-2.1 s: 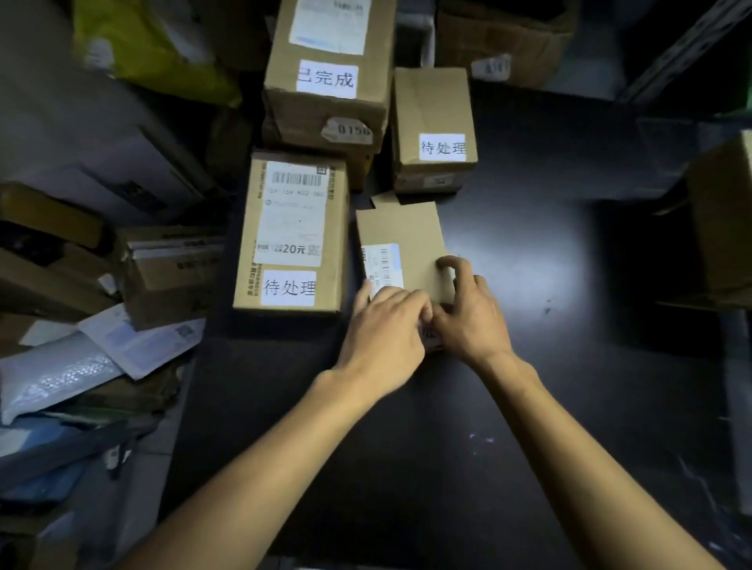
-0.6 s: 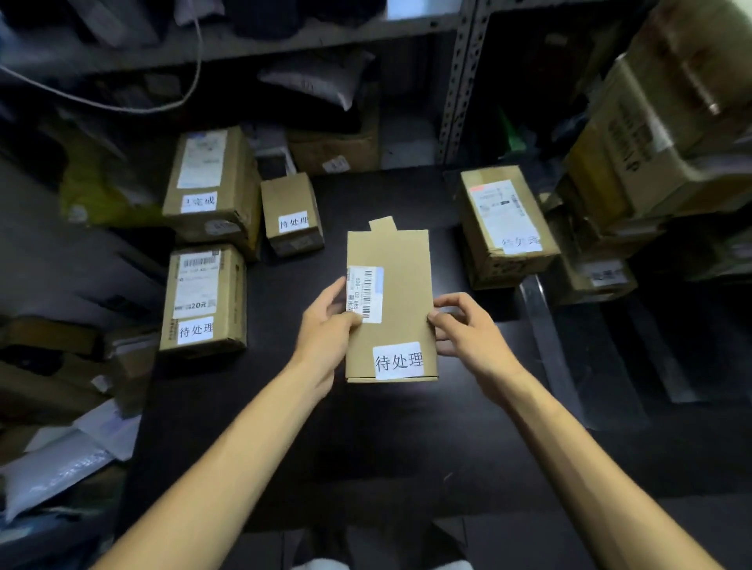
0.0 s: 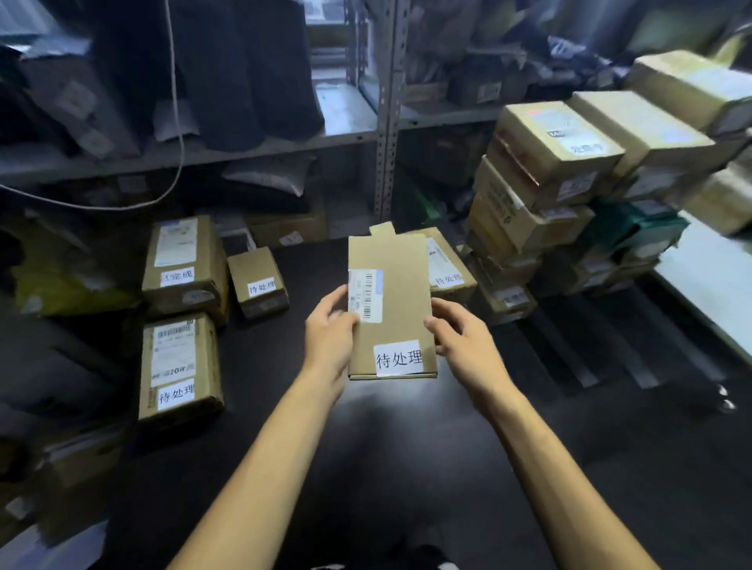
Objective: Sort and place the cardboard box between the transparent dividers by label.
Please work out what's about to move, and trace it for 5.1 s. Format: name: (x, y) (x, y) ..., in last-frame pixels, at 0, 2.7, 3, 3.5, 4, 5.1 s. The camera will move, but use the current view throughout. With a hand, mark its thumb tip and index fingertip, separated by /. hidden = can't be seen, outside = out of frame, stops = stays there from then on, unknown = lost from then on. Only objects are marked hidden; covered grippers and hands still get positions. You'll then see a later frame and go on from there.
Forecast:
flat cardboard box with protruding tab, labeled 待处理: (391, 306) hidden hidden hidden hidden (441, 251)

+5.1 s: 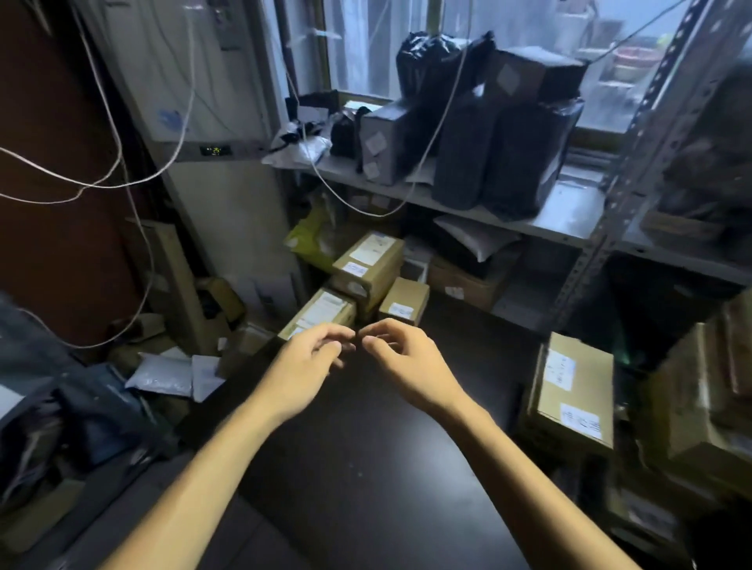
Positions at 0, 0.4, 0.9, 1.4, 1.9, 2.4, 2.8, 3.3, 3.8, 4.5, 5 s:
cardboard box with blue-marked shipping label, labeled 已完成: (367, 260) (367, 260) (367, 260) (367, 260) (370, 256) (366, 253) (384, 264) (420, 287) (410, 313) (422, 378) (560, 482)

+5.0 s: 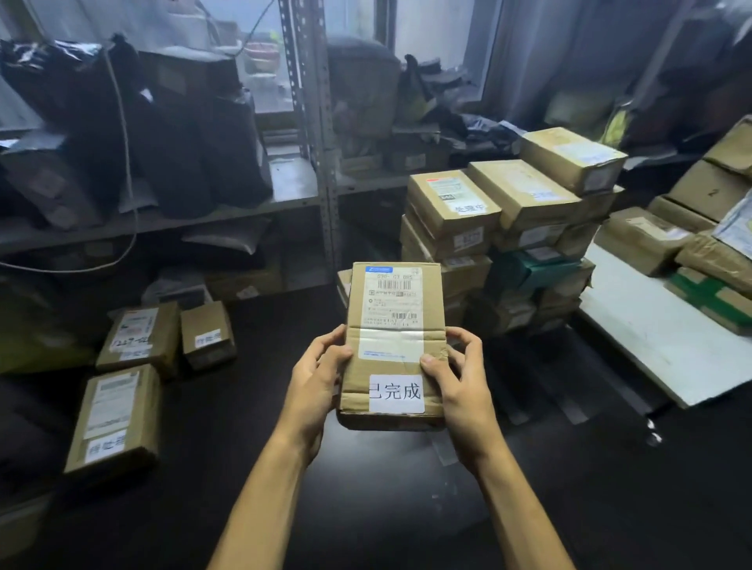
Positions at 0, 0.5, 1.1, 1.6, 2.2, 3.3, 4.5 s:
cardboard box with blue-marked shipping label, labeled 已完成: (395, 341) (490, 307) (524, 204) (532, 159) (521, 149) stops
left hand: (350, 345)/(352, 327) (459, 305)/(454, 293) (500, 198)/(496, 192) (536, 152)/(519, 149) (538, 147)/(510, 137) (563, 141)/(545, 137) (114, 453)/(147, 431)
right hand: (423, 354)/(440, 330) (526, 324)/(537, 301) (566, 206)/(574, 187) (571, 165)/(579, 133) (545, 165)/(524, 139) (557, 164)/(544, 152) (201, 360)/(196, 384)

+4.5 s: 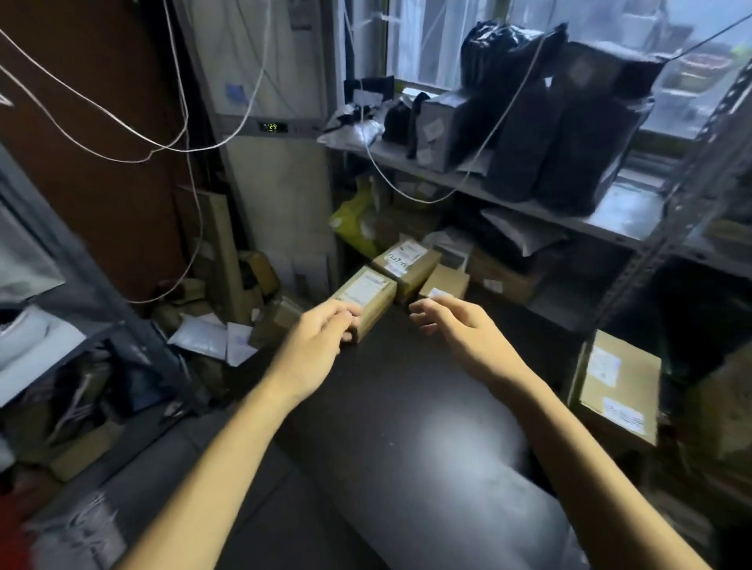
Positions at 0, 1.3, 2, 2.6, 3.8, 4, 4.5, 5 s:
long cardboard box with 20元 shipping label, labeled 待处理: (363, 296) (356, 300) (360, 290) (412, 243) (600, 363) (633, 361) (647, 342) (638, 351)
left hand: (344, 311)/(365, 315) (347, 300)/(349, 286) (347, 282)/(346, 279) (399, 226)/(401, 231) (573, 331)/(565, 337) (608, 330)/(599, 342) (624, 325)/(611, 328) (623, 341)/(598, 335)
right hand: (425, 299)/(409, 313) (354, 294)/(370, 285) (359, 287)/(375, 294) (411, 232)/(434, 243) (622, 368)/(658, 383) (666, 370)/(688, 377) (670, 362)/(689, 356) (663, 373)/(680, 365)

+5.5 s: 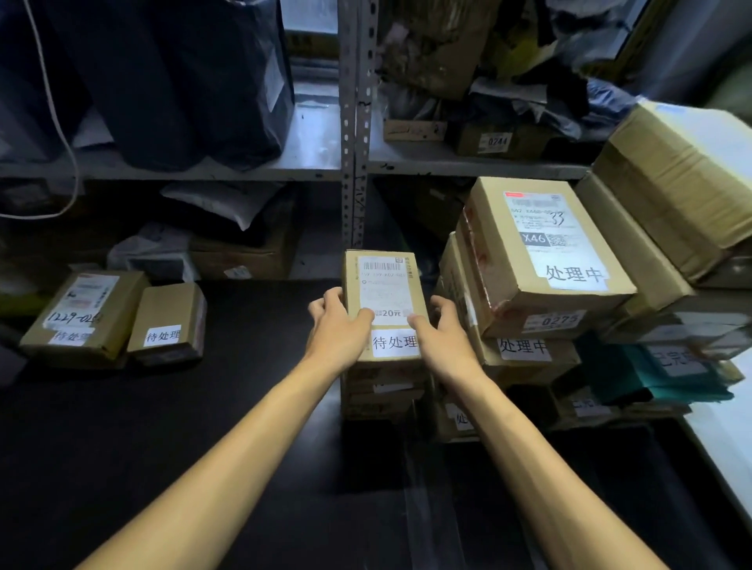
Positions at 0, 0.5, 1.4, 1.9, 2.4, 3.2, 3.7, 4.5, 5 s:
long cardboard box with 20元 shipping label, labeled 待处理: (385, 306) (377, 329) stops
small plain cardboard box labeled 待处理: (166, 319) (166, 319) (166, 319) (167, 319) (172, 318) (201, 330) (263, 357) (404, 256) (396, 263)
left hand: (364, 306)/(341, 285) (305, 290)/(320, 278) (76, 308)/(86, 300) (172, 310)/(185, 290) (176, 315)/(164, 273) (198, 333)/(181, 305) (227, 347)/(225, 299) (373, 243)/(384, 233) (369, 270)/(368, 240)
right hand: (413, 313)/(431, 293) (344, 290)/(343, 275) (141, 296)/(152, 286) (176, 312)/(186, 293) (181, 313)/(200, 296) (210, 338)/(219, 314) (300, 358)/(313, 316) (358, 299)/(432, 217) (364, 303)/(410, 244)

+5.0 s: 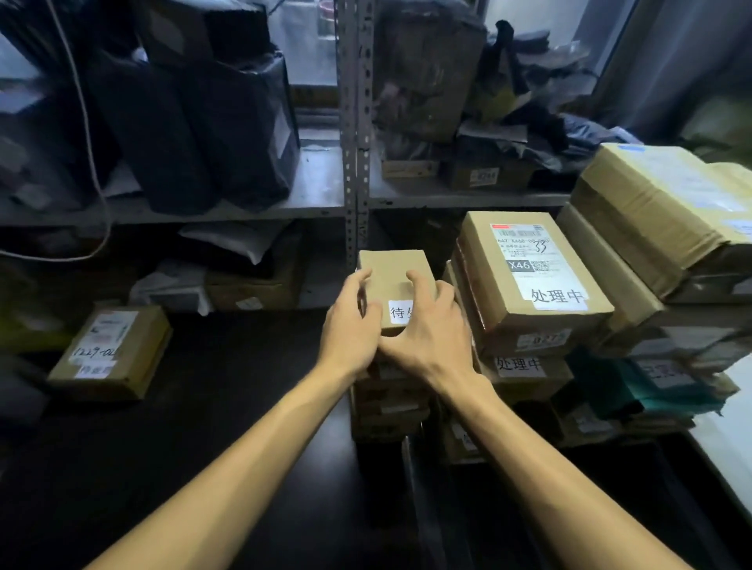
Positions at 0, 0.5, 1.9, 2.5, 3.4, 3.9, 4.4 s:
cardboard box with handwritten 1229-0253, labeled 待处理: (109, 347) (109, 347) (109, 347) (114, 344) (113, 400) (176, 541) (348, 551)
left hand: (373, 298)/(372, 270) (368, 304)/(372, 274) (35, 381)/(58, 368) (94, 347)/(95, 327) (69, 395)/(86, 361) (120, 524)/(142, 493) (301, 545)/(308, 508)
right hand: (370, 328)/(409, 273) (373, 334)/(355, 297) (100, 374)/(102, 371) (126, 353)/(147, 332) (131, 426)/(150, 388) outside/(237, 525) outside/(392, 539)

